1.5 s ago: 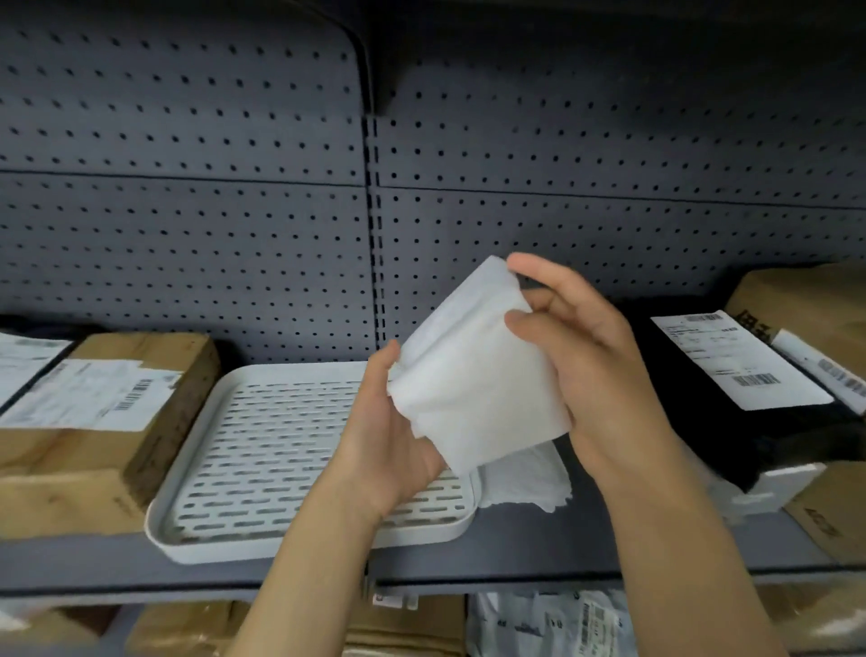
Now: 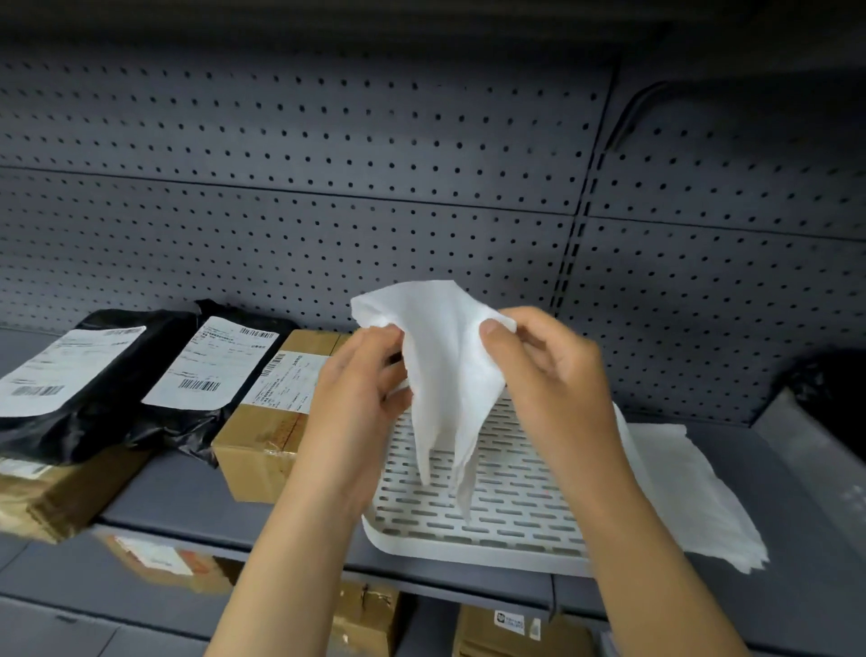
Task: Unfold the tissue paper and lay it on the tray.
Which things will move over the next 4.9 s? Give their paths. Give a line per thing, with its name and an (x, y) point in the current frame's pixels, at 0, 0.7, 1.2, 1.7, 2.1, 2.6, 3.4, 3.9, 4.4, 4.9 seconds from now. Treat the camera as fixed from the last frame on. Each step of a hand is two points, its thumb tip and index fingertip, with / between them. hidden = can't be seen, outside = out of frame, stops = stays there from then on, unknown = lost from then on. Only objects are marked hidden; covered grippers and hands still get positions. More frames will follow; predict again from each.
white tissue paper sheet: (444, 359) (557, 391) (544, 387) (538, 334) (525, 384) (542, 406) (514, 465) (534, 473) (514, 464) (514, 465)
left hand: (402, 337)/(430, 353) (427, 360)/(437, 327) (470, 320)/(461, 269) (530, 346)/(508, 311) (475, 320)/(471, 280) (354, 301)/(376, 301) (396, 358)/(421, 364) (470, 355)/(475, 319) (484, 438)/(469, 404) (486, 428)/(462, 397)
right hand: (487, 327)/(475, 352) (680, 308)/(659, 310) (598, 324)/(610, 315) (506, 339)/(516, 317) (539, 328)/(521, 319) (665, 292)/(658, 278) (610, 390)/(626, 378) (618, 368)/(612, 353) (544, 438)/(543, 405) (546, 424)/(553, 393)

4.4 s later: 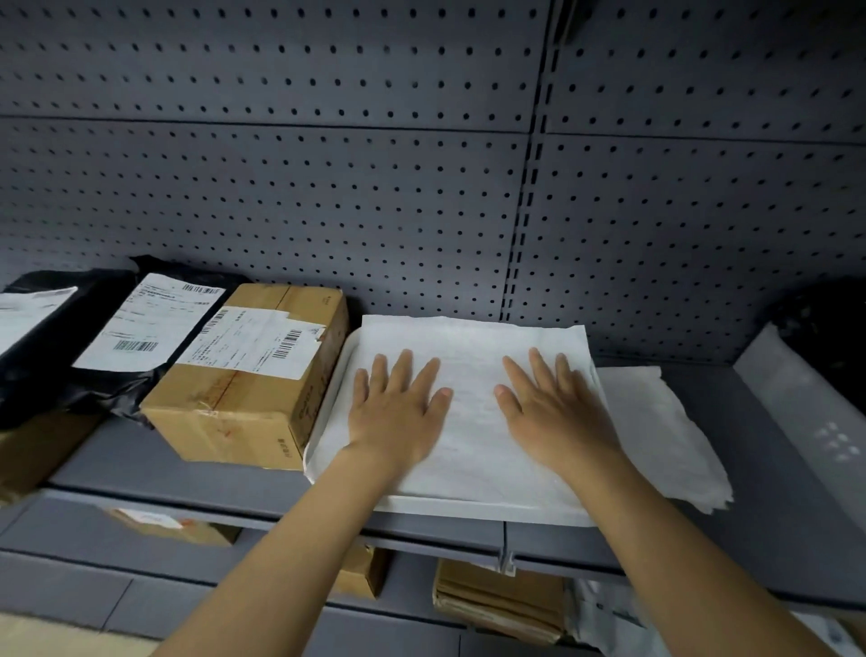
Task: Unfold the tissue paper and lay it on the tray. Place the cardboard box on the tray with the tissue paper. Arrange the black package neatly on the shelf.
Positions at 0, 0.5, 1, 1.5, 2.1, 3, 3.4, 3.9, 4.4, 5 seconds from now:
white tissue paper sheet: (471, 413) (468, 414) (371, 432) stops
cardboard box with white label: (250, 368) (250, 368) (250, 368) (254, 374) (285, 333) (496, 342) (506, 391) (505, 395) (560, 366) (560, 366)
left hand: (442, 389)/(430, 354) (442, 377)/(421, 347) (247, 248)/(270, 225) (181, 313)/(202, 298) (155, 278)/(167, 258) (384, 284)/(377, 256) (425, 332)/(410, 307) (424, 324)/(403, 295) (137, 271)/(135, 237) outside
right hand: (506, 385)/(509, 352) (507, 371)/(519, 339) (366, 295)/(374, 251) (303, 334)/(311, 314) (283, 301)/(280, 296) (514, 297)/(510, 272) (531, 350)/(508, 352) (521, 342)/(543, 302) (280, 276)/(294, 228) outside

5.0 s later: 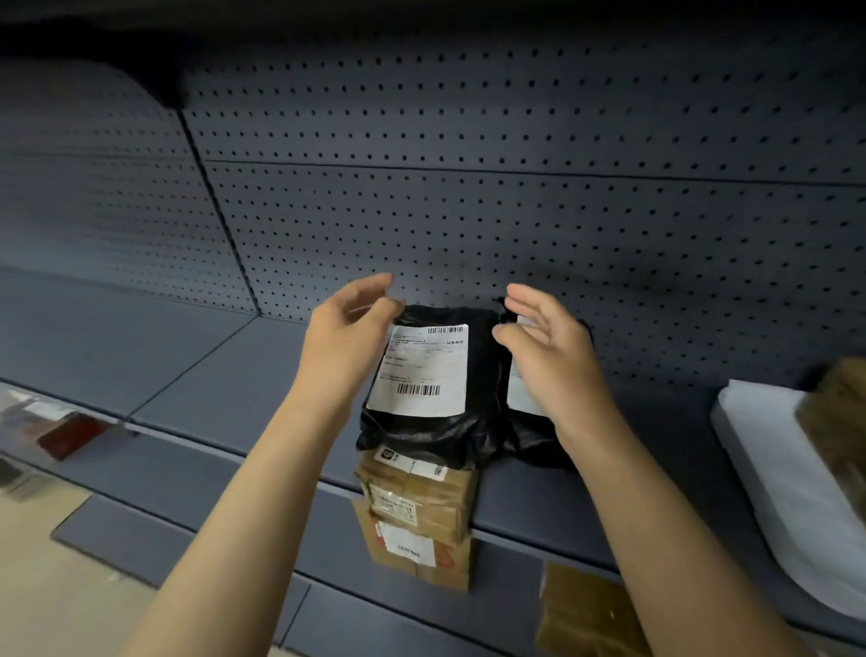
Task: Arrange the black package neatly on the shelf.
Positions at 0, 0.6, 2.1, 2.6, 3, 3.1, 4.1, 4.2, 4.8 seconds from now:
black plastic package with label: (426, 382) (436, 388) (128, 332) (159, 360) stops
long taped cardboard box: (417, 490) (417, 490) (417, 490) (417, 490) (417, 490) (417, 490) (430, 420) (439, 426) (340, 359)
left hand: (395, 298)/(396, 274) (402, 338)/(413, 367) (70, 284)/(88, 302) (109, 344)/(123, 318) (127, 269)/(135, 243) (146, 259)/(153, 233) (414, 347)/(424, 330) (424, 366)/(434, 351) (342, 301)/(359, 290)
right hand: (500, 326)/(506, 282) (478, 346)/(482, 312) (127, 317)/(133, 285) (139, 340)/(157, 317) (166, 293)/(164, 269) (184, 280)/(189, 255) (455, 355)/(473, 328) (458, 368)/(482, 343) (385, 319)/(389, 291)

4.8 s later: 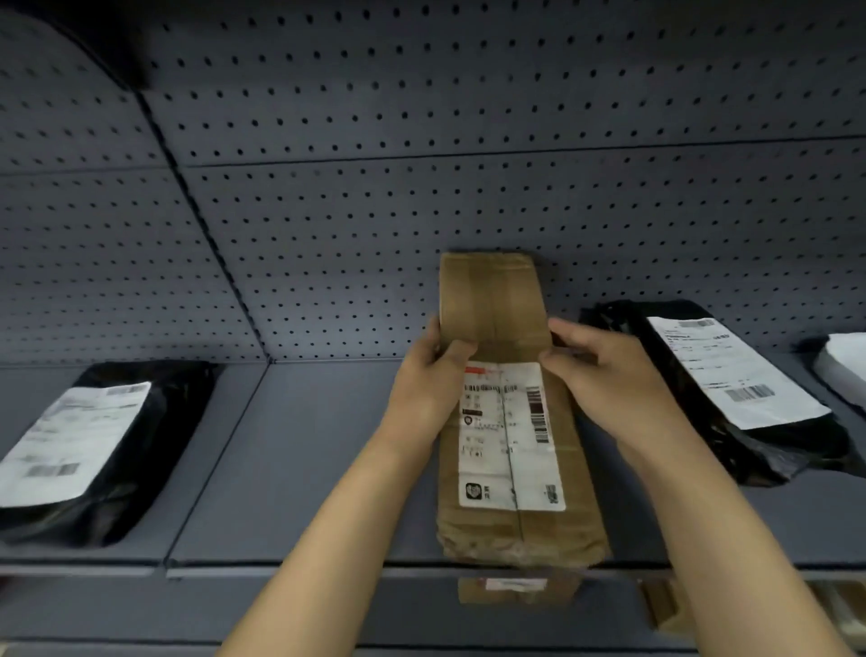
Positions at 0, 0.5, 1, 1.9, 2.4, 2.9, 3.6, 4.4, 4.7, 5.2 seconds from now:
long taped cardboard box: (507, 413) (4, 448) outside (17, 466) stops
black plastic package with label: (724, 386) (724, 386) (724, 386) (724, 386) (727, 383) (704, 378) (368, 368) (265, 445) (227, 447) (227, 447)
left hand: (473, 336)/(475, 316) (92, 345)/(126, 329) (13, 407)/(39, 399) (417, 286)/(381, 239) (696, 317)/(624, 292) (716, 354)/(675, 321) (341, 343)/(339, 315) (219, 434)/(189, 371) (291, 340)/(275, 290) (536, 301)/(509, 247)
right hand: (544, 349)/(532, 312) (172, 357)/(203, 312) (66, 407)/(118, 381) (479, 324)/(462, 284) (786, 318)/(772, 285) (766, 349)/(744, 341) (401, 341)/(402, 311) (260, 433)/(278, 390) (297, 362)/(292, 337) (591, 315)/(584, 274)

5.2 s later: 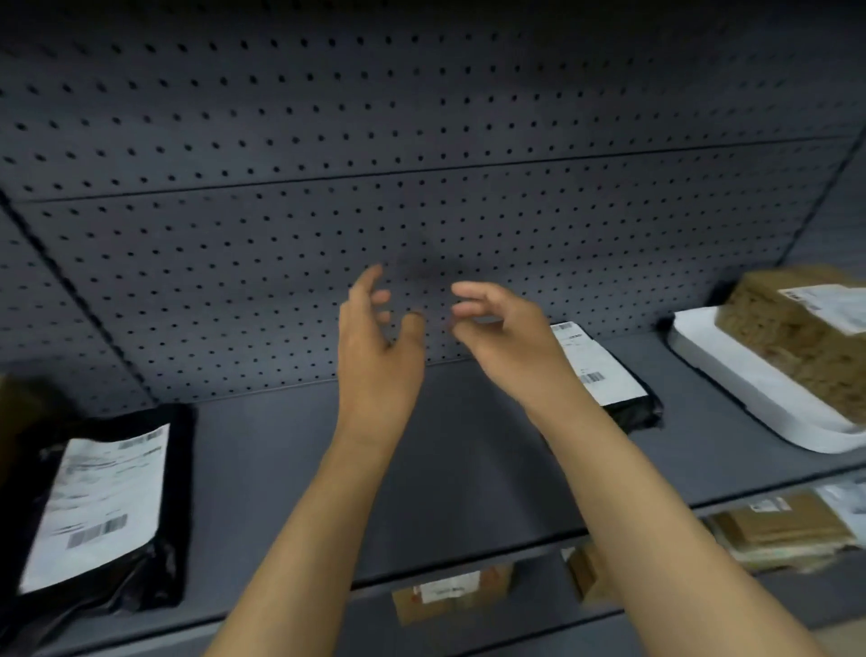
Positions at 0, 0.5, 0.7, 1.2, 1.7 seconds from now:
smaller black plastic package with label: (598, 377) (546, 391) (535, 390) (492, 356) (301, 363)
left hand: (410, 311)/(380, 263) (559, 354)/(543, 350) (562, 368)/(560, 357) (479, 338)/(487, 327) (218, 359)/(215, 331)
right hand: (459, 319)/(451, 281) (613, 352)/(612, 326) (609, 374)/(595, 358) (550, 337)/(540, 317) (302, 362)/(292, 329)

